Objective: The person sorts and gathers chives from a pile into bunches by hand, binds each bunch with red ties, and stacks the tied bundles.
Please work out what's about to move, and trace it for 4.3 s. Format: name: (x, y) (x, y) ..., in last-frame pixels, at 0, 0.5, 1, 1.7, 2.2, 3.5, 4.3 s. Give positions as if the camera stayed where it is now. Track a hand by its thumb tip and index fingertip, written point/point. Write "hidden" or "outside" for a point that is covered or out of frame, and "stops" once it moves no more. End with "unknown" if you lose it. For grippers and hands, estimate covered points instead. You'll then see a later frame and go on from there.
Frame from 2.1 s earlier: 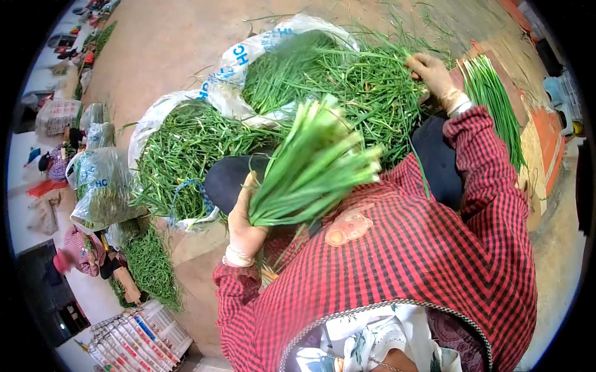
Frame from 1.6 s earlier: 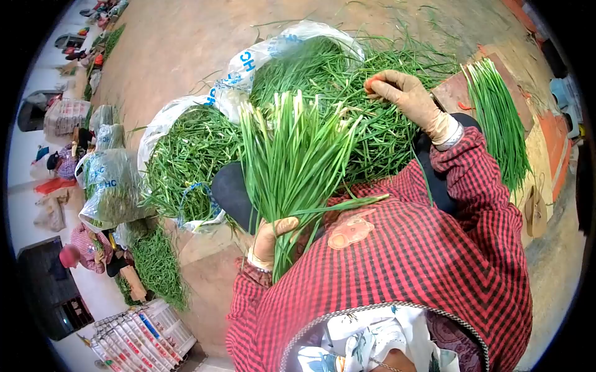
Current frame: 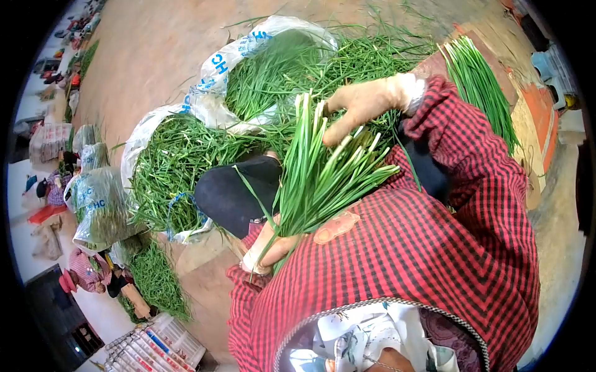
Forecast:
handful of chives: (321, 177) (320, 176) (325, 172) (316, 168) (276, 152) (261, 117) (353, 72)
left hand: (305, 232)/(309, 211) (292, 223)/(308, 212) (298, 222)/(314, 213) (300, 230)/(300, 206) (275, 211)/(295, 200) (288, 172)/(291, 168) (216, 127)/(223, 110)
right hand: (327, 138)/(323, 125) (353, 86)/(351, 85) (326, 82)/(323, 84) (354, 49)/(349, 45) (335, 92)/(327, 78) (326, 106)/(307, 103) (367, 90)/(338, 90)

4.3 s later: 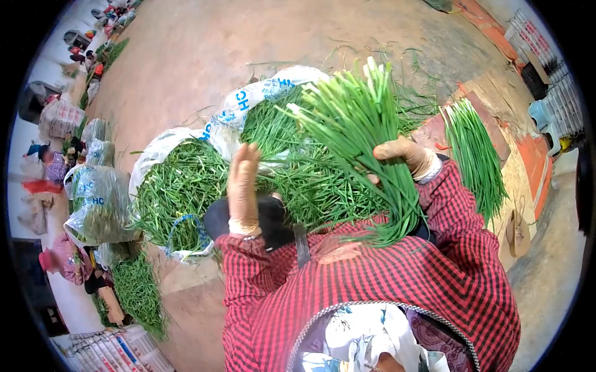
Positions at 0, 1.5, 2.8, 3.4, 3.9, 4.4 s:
handful of chives: (368, 135) (354, 205) (319, 149) (356, 150) (362, 152) (371, 155)
single chive stalk: hidden hidden hidden hidden (300, 140) (238, 176)
left hand: (246, 162)/(251, 147) (335, 171)/(340, 140) (271, 125)/(277, 108) (309, 138)/(304, 123) (257, 123)/(269, 123) (198, 157)/(201, 152)
right hand: (378, 152)/(354, 148) (313, 156)/(307, 150) (315, 171)/(310, 133) (358, 159)/(340, 148) (365, 164)/(344, 152) (377, 162)/(349, 148)

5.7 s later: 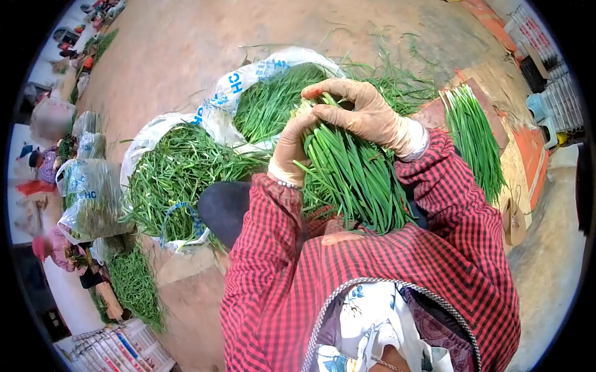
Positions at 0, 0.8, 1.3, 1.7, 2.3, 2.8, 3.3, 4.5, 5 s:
handful of chives: (349, 167) (337, 177) (248, 120) (289, 110) (287, 120) (284, 112) (266, 114) (362, 52) (508, 127)
left hand: (308, 114)/(325, 102) (286, 93)/(296, 91) (169, 92)/(177, 87) (204, 75)/(210, 72) (208, 82)/(215, 79) (200, 88)/(204, 86) (167, 105)/(177, 97) outside (454, 107)/(449, 104)
right hand: (317, 117)/(306, 93) (298, 139)/(294, 126) (379, 167)/(380, 159) (317, 167)/(329, 152) (340, 189)/(344, 189) (298, 146)/(309, 154) (337, 182)/(340, 166) (362, 102)/(396, 1) (507, 133)/(511, 115)

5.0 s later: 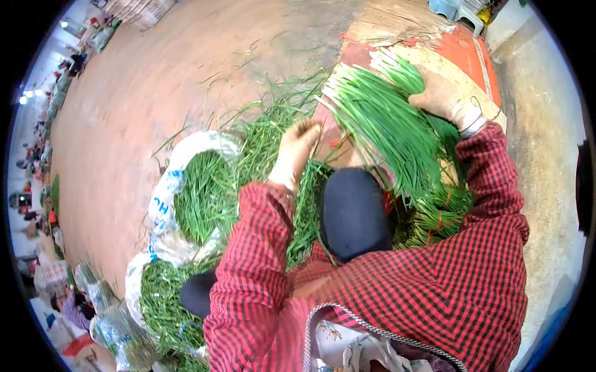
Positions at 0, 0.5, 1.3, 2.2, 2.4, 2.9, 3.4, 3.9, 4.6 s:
large bundle of chives: (386, 126) (385, 107) (377, 104) (377, 104) (377, 104) (382, 112) (381, 125) (382, 123) (401, 111)
red tie: (335, 143) (347, 144) (354, 149) (334, 139) (346, 131) (346, 131) (345, 134) (344, 132) (347, 129)
left hand: (324, 126)/(321, 119) (351, 114)/(339, 110) (355, 151)/(346, 145) (333, 125)/(339, 124) (345, 128)/(346, 124) (346, 130)/(346, 133) (345, 139)/(346, 141) (346, 135)/(347, 139) (342, 100)/(339, 94)
right hand: (416, 97)/(411, 63) (369, 86)/(375, 71) (410, 78)/(406, 88) (378, 84)/(378, 81) (377, 81)/(376, 78) (350, 102)/(350, 100) (352, 128)/(344, 120) (354, 129)/(345, 118) (356, 104)/(355, 105)

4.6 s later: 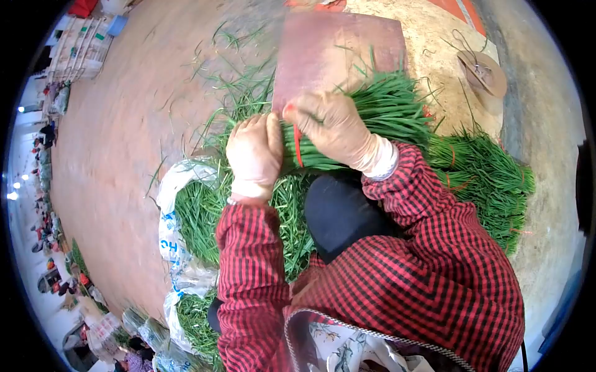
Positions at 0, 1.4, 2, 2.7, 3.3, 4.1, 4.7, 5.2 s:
large bundle of chives: (345, 126) (369, 100) (368, 102) (366, 99) (372, 98) (289, 48) (300, 45) (349, 73)
red tie: (297, 141) (314, 136) (314, 136) (312, 139) (312, 139) (280, 111) (273, 110) (307, 120)
left hand: (275, 115)/(273, 104) (332, 162)/(302, 125) (332, 162)/(302, 126) (329, 161)/(301, 121) (330, 160)/(301, 122) (320, 128)/(286, 84) (287, 135)/(242, 104) (310, 157)/(273, 107)
right hand: (292, 118)/(293, 116) (413, 58)/(409, 58) (404, 62)/(404, 61) (402, 51)/(403, 47) (421, 149)/(418, 142) (323, 153)/(332, 93) (310, 163)/(310, 154) (311, 133)/(309, 147)

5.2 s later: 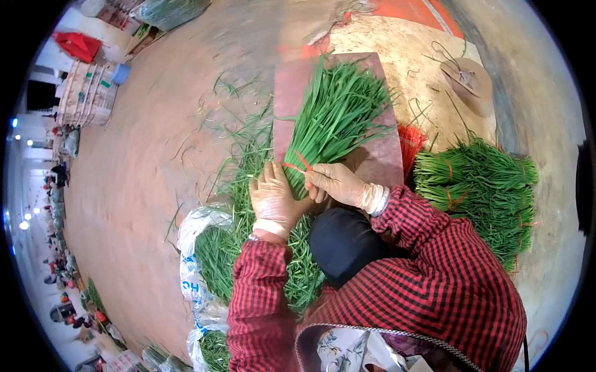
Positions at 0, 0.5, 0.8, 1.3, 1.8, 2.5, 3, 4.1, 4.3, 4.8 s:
large bundle of chives: (331, 121) (331, 127) (330, 131) (328, 132) (319, 137) (333, 128) (376, 202) (485, 214) stops
red tie: (304, 166) (261, 202) (301, 192) (301, 194) (282, 187) (296, 149) hidden (513, 214) stops
left hand: (311, 197)/(273, 158) (305, 184)/(288, 159) (319, 193)/(288, 158) (318, 193)/(287, 160) (322, 193)/(298, 156) (419, 206)/(411, 200) (445, 239)/(437, 232) (245, 241)/(250, 225) (241, 245)/(248, 229) (245, 247)/(251, 239)
right hand: (307, 177)/(308, 189) (286, 185)/(283, 183) (356, 83)/(360, 80) (359, 90)/(362, 88) (343, 138)/(352, 132) (426, 230)/(424, 213) (450, 255)/(474, 230) (498, 243)/(504, 250) (503, 226)/(509, 224) (398, 151)/(403, 143)

